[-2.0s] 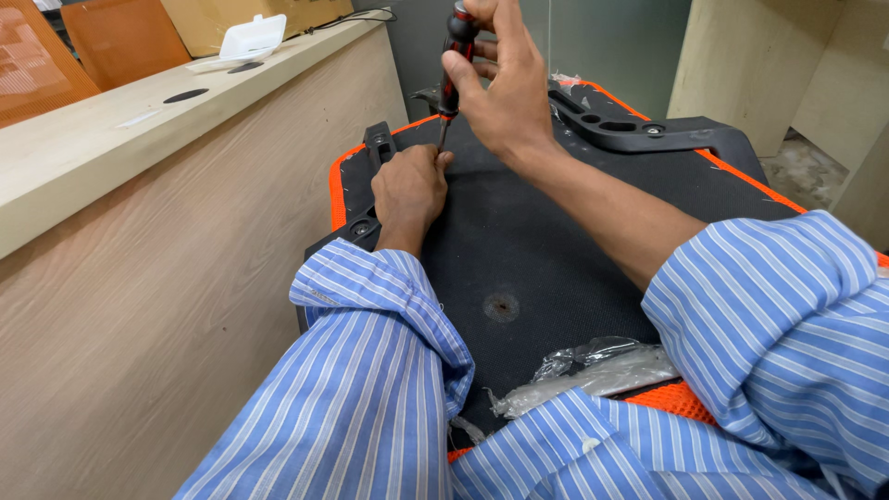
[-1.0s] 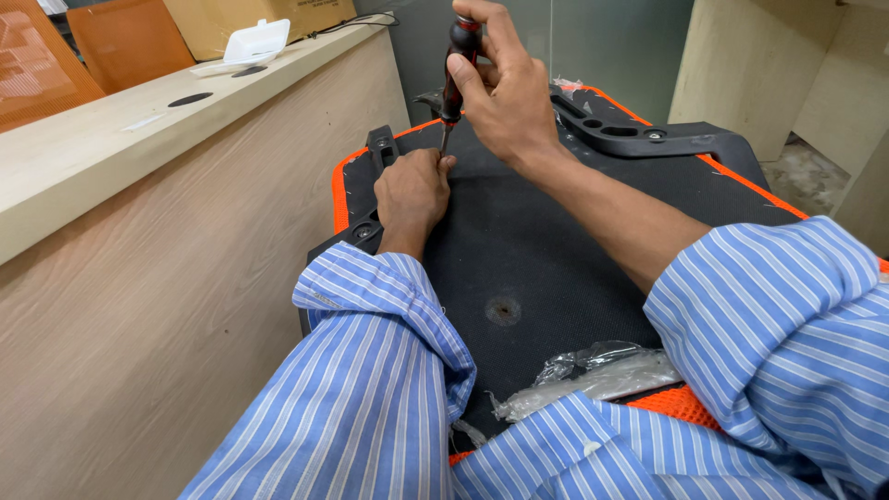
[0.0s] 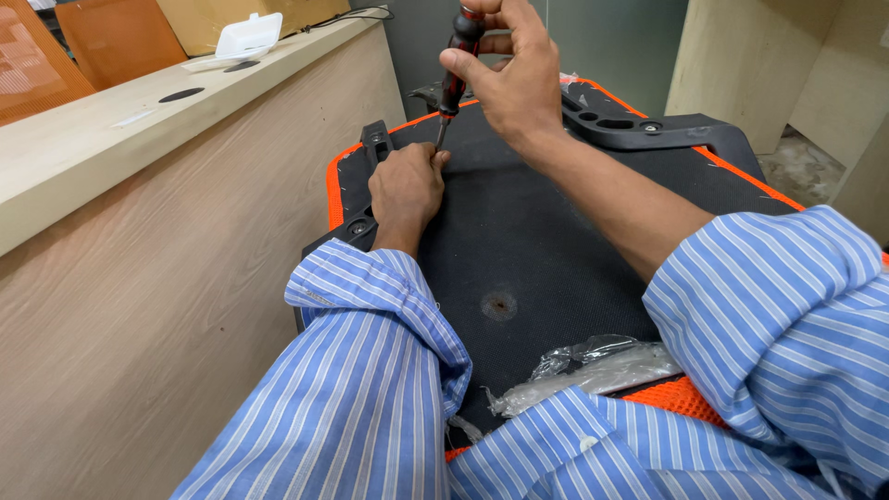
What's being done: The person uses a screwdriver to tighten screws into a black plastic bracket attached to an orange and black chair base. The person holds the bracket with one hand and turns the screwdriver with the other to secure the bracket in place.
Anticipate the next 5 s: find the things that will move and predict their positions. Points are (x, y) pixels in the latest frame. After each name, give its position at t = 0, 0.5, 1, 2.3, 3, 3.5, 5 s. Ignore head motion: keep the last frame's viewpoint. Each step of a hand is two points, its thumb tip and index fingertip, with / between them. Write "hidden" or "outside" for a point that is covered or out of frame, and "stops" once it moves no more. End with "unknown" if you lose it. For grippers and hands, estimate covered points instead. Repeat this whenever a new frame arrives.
right hand: (444, 55)/(463, 7) (439, 64)/(448, 10) (428, 85)/(467, 11) (431, 67)/(454, 5) (451, 57)/outside (450, 68)/(453, 2) (436, 68)/(463, 4)

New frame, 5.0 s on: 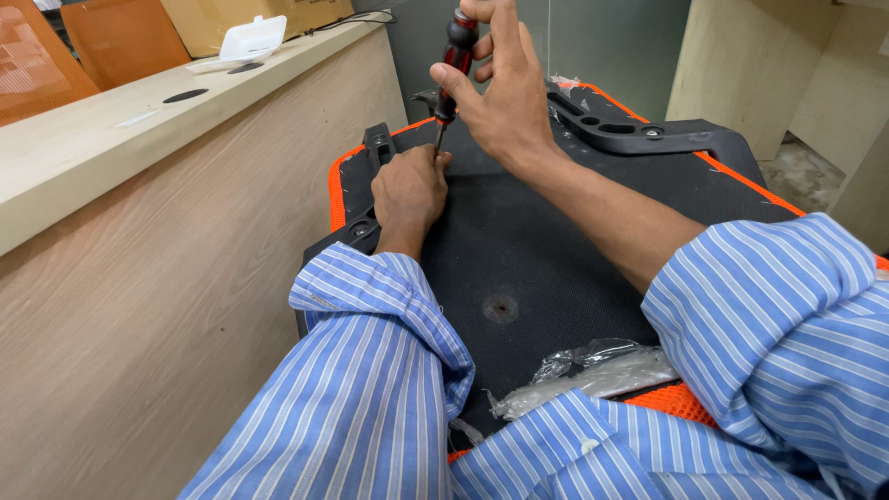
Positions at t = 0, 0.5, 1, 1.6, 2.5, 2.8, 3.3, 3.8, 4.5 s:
right hand: (439, 72)/(466, 8) (455, 69)/(468, 7) (447, 65)/outside (436, 72)/(460, 7) (439, 69)/(460, 1) (457, 69)/(461, 7) (450, 69)/(472, 10) (436, 77)/(470, 7) (451, 59)/outside

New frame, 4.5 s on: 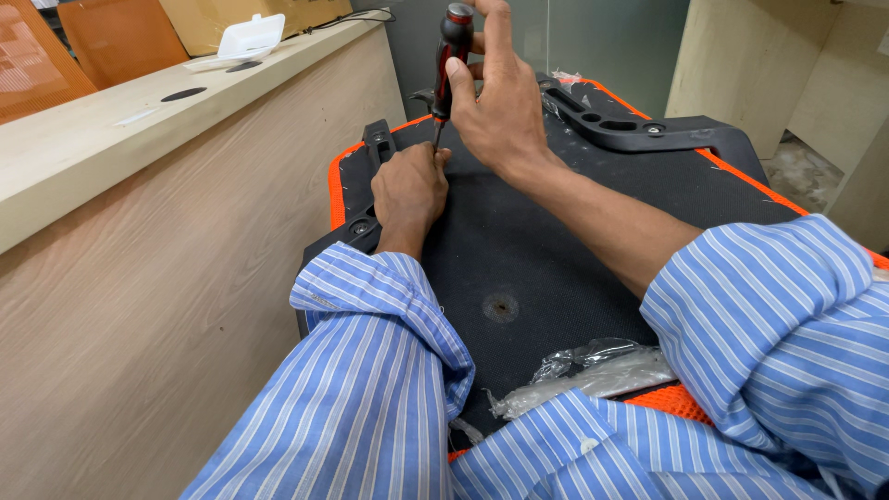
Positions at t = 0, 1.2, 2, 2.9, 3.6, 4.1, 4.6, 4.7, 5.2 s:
right hand: (451, 59)/outside (443, 69)/(471, 7) (432, 65)/(471, 5) (434, 73)/(469, 7) (451, 64)/(474, 7) (440, 73)/(471, 17) (431, 81)/(476, 12) (444, 68)/(477, 8) (452, 67)/(479, 1)

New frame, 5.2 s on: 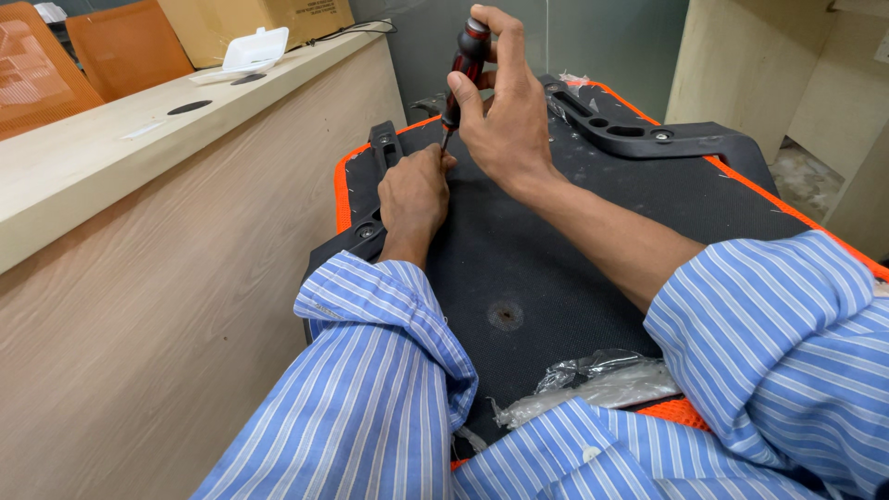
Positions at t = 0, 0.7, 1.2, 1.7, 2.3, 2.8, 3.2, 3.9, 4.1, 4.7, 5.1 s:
right hand: (452, 77)/(479, 12) (455, 79)/(474, 28) (443, 81)/(472, 19) (446, 81)/(473, 20) (430, 97)/(473, 28) (447, 88)/(471, 26) (436, 89)/(469, 26) (450, 97)/(462, 35) (448, 96)/(460, 32) (444, 89)/(465, 31) (443, 86)/(462, 28)

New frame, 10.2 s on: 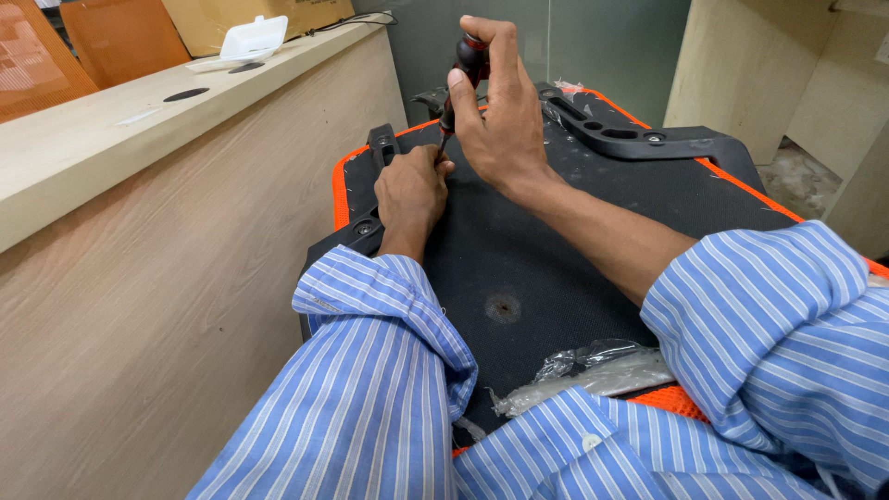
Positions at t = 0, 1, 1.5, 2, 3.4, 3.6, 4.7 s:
right hand: (452, 73)/(469, 27) (451, 83)/(468, 25) (447, 86)/(483, 27) stops

